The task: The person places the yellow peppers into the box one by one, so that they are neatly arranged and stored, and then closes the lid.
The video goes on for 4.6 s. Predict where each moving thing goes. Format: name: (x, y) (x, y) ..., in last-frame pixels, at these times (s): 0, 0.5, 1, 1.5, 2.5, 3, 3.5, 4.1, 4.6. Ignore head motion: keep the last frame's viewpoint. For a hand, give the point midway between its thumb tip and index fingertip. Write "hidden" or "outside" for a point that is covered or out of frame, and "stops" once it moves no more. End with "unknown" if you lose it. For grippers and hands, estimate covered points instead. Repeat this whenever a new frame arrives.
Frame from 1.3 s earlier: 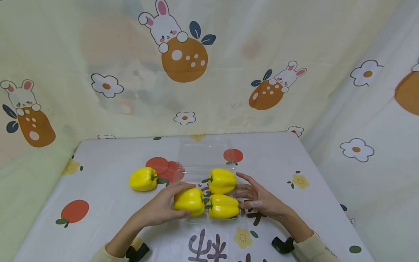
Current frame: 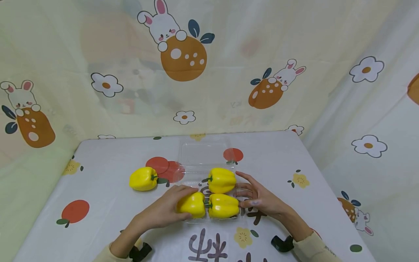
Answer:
yellow bell pepper: (143, 179) (143, 179) (143, 179) (143, 179) (144, 178) (144, 178) (143, 178) (146, 173) (160, 174)
left hand: (204, 201) (204, 200) (203, 198) (185, 180) (159, 171) (155, 174) (154, 173) (157, 167) (171, 169)

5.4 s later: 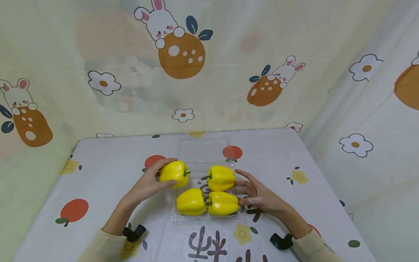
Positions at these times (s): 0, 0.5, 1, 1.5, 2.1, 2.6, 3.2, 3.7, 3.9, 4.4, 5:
yellow bell pepper: (174, 175) (180, 176) (184, 175) (187, 176) (189, 177) stops
left hand: (185, 170) (191, 170) (196, 170) (199, 172) (201, 174) stops

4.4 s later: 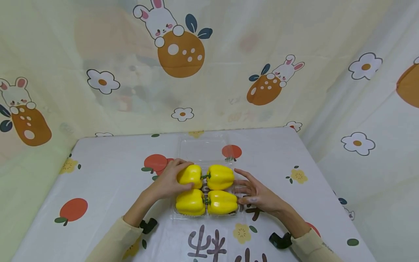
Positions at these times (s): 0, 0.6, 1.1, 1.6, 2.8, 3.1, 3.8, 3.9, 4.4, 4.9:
left hand: (202, 174) (202, 175) (203, 175) (202, 174) (185, 156) (180, 153) (186, 154) (186, 154) (186, 153) (185, 151)

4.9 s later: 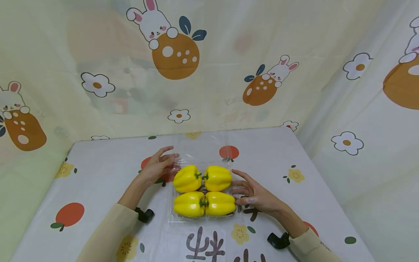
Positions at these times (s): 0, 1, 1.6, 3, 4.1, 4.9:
clear plastic hinged box: (203, 181) (203, 181) (203, 181) (204, 191) stops
left hand: (182, 152) (180, 151) (181, 157) (176, 178) (178, 191) (179, 194)
right hand: (239, 183) (240, 184) (240, 184) (240, 185) (250, 182) (244, 194)

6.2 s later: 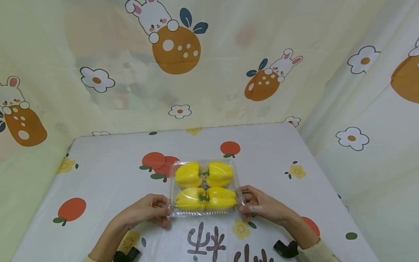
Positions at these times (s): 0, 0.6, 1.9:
right hand: (243, 198) (247, 210) (247, 210)

